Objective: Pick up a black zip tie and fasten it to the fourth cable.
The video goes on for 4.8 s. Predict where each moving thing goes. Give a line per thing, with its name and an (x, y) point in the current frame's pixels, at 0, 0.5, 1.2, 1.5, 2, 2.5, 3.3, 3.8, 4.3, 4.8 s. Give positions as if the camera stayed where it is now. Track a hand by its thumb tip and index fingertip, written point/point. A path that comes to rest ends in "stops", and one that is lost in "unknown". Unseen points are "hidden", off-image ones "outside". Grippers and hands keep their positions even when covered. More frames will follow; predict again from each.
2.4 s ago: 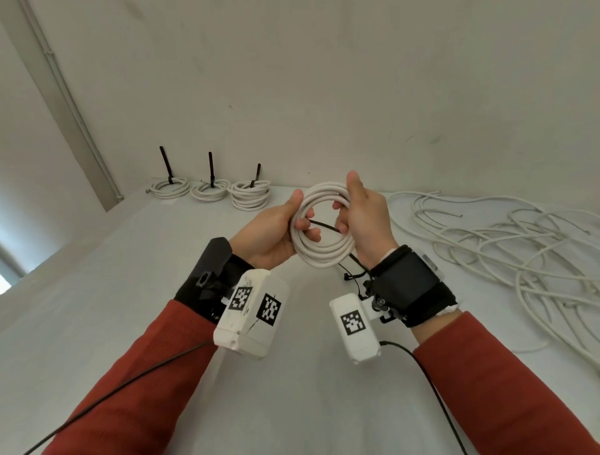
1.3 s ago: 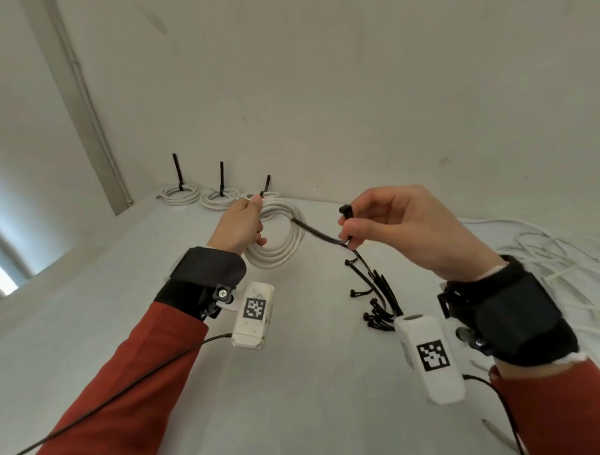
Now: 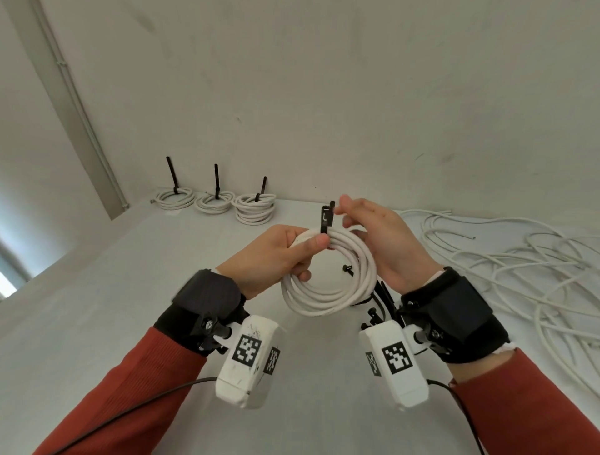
white cable: (329, 271) (331, 279) (331, 279) (330, 278) (334, 276) (333, 276) (321, 253) (293, 214) (282, 221) (276, 235)
black zip tie: (326, 219) (329, 225) (326, 227) (326, 228) (327, 228) (326, 226) (323, 217) (315, 201) (294, 207) (292, 208)
left hand: (333, 235)/(331, 258) (333, 232)/(329, 270) (329, 221)/(319, 258) (331, 221)/(315, 250) (329, 217)/(325, 244) (331, 212)/(326, 252) (322, 212)/(324, 232) (315, 209)/(310, 193) (287, 196)/(289, 198) (284, 197)/(289, 207)
right hand: (336, 200)/(331, 216) (329, 226)/(337, 221) (331, 225)/(340, 224) (334, 223)/(340, 222) (338, 221)/(344, 221) (339, 216)/(342, 217) (347, 211)/(361, 187) (315, 217)/(315, 239) (294, 234)/(292, 256) (289, 233)/(288, 237)

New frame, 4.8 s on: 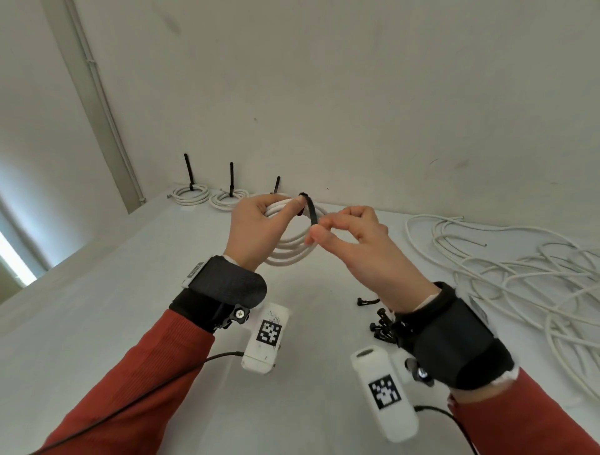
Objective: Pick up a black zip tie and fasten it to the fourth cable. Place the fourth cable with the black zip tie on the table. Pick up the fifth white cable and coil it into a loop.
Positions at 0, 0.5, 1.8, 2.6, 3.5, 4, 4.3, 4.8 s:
white cable: (292, 233) (317, 214) (311, 218) stops
black zip tie: (308, 206) (308, 177) (315, 195) stops
white cable: hidden hidden (435, 222) (585, 171) (429, 12) (333, 19) outside (410, 169)
left hand: (301, 196)/(305, 206) (297, 194)/(305, 203) (384, 237)/(386, 231) (556, 156)/(533, 173) outside/(186, 14) (208, 105)/(207, 110) (172, 68)/(187, 78) (264, 197)/(285, 187)
right hand: (306, 230)/(304, 234) (326, 220)/(328, 215) (446, 259)/(446, 244) outside outside (539, 14)/(512, 12) outside outside

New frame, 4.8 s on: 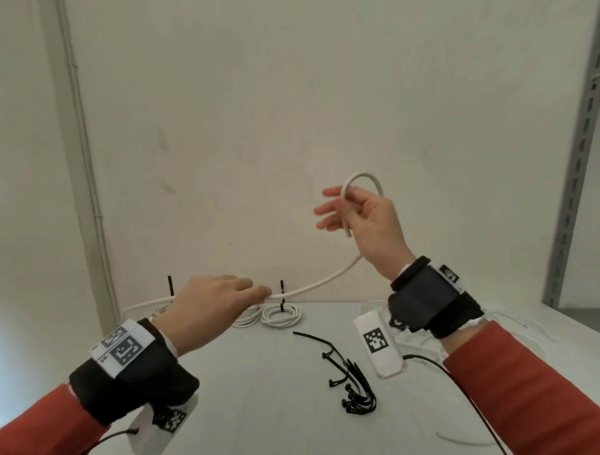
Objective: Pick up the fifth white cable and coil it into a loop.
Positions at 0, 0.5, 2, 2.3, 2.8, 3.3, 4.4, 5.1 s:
white cable: (333, 276) (300, 285) (345, 238) (311, 254) (316, 257) (371, 226) (310, 282) (306, 285)
left hand: (251, 303)/(263, 295) (229, 277)/(240, 271) (271, 295)/(277, 288) (236, 259)/(243, 250) (243, 252)/(266, 226) (230, 329)/(265, 298) (258, 263)/(265, 259) (274, 264)/(296, 269)
right hand: (335, 201)/(325, 198) (302, 303)/(322, 311) (330, 211)/(328, 218) (304, 259)/(311, 278) (336, 221)/(351, 258) (410, 206)/(405, 225) (308, 270)/(304, 311) (327, 248)/(331, 294)

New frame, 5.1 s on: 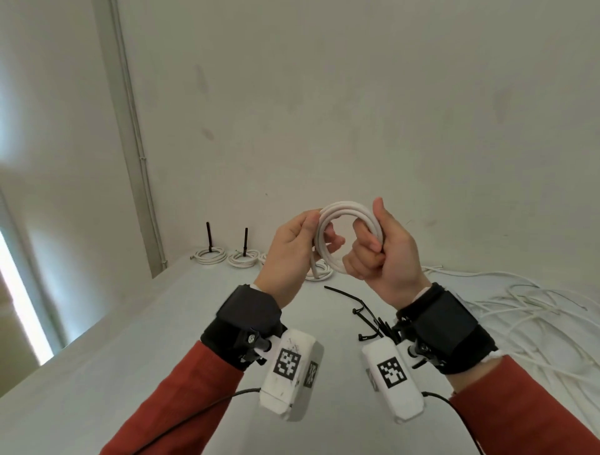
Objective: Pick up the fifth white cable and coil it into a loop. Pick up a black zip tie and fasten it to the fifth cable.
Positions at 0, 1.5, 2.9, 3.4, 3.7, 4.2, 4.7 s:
white cable: (349, 236) (334, 275) (334, 277) (364, 289) (368, 290) (366, 288) (362, 287)
black zip tie: hidden hidden (322, 246) (356, 251) (359, 249) (351, 253) (351, 253)
left hand: (316, 212)/(339, 219) (319, 258)/(324, 271) (325, 253)/(332, 265) (364, 261)/(364, 280) (356, 259)/(367, 284) (350, 251)/(364, 276) (351, 252)/(359, 273)
right hand: (377, 198)/(378, 247) (367, 311)/(364, 310) (338, 261)/(342, 252) (364, 240)/(364, 246) (359, 250)/(362, 241) (358, 248)/(358, 244) (358, 244)/(356, 242)

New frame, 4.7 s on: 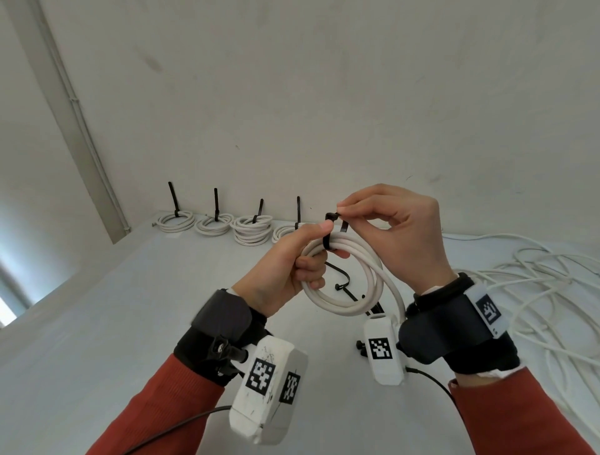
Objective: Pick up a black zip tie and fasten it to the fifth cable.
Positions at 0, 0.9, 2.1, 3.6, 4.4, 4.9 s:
white cable: (345, 274) (290, 220) (282, 224) (309, 243) (343, 247) (341, 236)
black zip tie: (332, 227) (305, 201) (258, 191) (295, 207) (324, 219) (331, 211)
left hand: (332, 225)/(342, 256) (311, 216)/(298, 210) (264, 187)/(277, 206) (283, 216)/(296, 225) (341, 261)/(316, 244) (337, 248)/(319, 230)
right hand: (343, 213)/(340, 211) (323, 215)/(316, 243) (326, 229)/(328, 214) (328, 241)/(325, 237) (346, 252)/(363, 239) (348, 227)/(352, 227)

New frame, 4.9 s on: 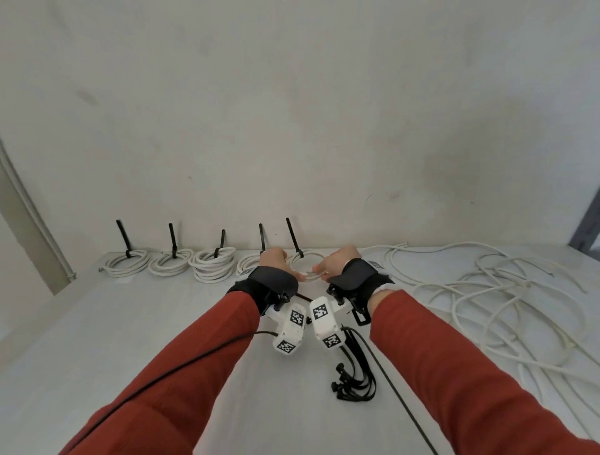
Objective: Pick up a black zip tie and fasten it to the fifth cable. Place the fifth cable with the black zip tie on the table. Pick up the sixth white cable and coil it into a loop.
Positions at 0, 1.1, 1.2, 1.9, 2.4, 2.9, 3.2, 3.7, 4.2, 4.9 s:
white cable: hidden (418, 310) (428, 316) (516, 207) (429, 64) (293, 126) (272, 130) (211, 177) (214, 170) (200, 167)
left hand: (305, 275)/(286, 258) (389, 293)/(391, 292) (402, 297)/(404, 291) (494, 206)/(487, 220) (369, 57)/(390, 76) (172, 51)/(193, 63) (124, 147)/(136, 156) (48, 338)/(99, 261) (203, 178)/(198, 217) outside
right hand: (314, 253)/(319, 252) (449, 318)/(464, 309) (464, 318)/(467, 310) (552, 207)/(563, 207) (478, 261)/(485, 230) (447, 256)/(438, 266) (463, 143)/(449, 158) (311, 134)/(293, 161) (222, 186)/(239, 159) (414, 194)/(445, 228)

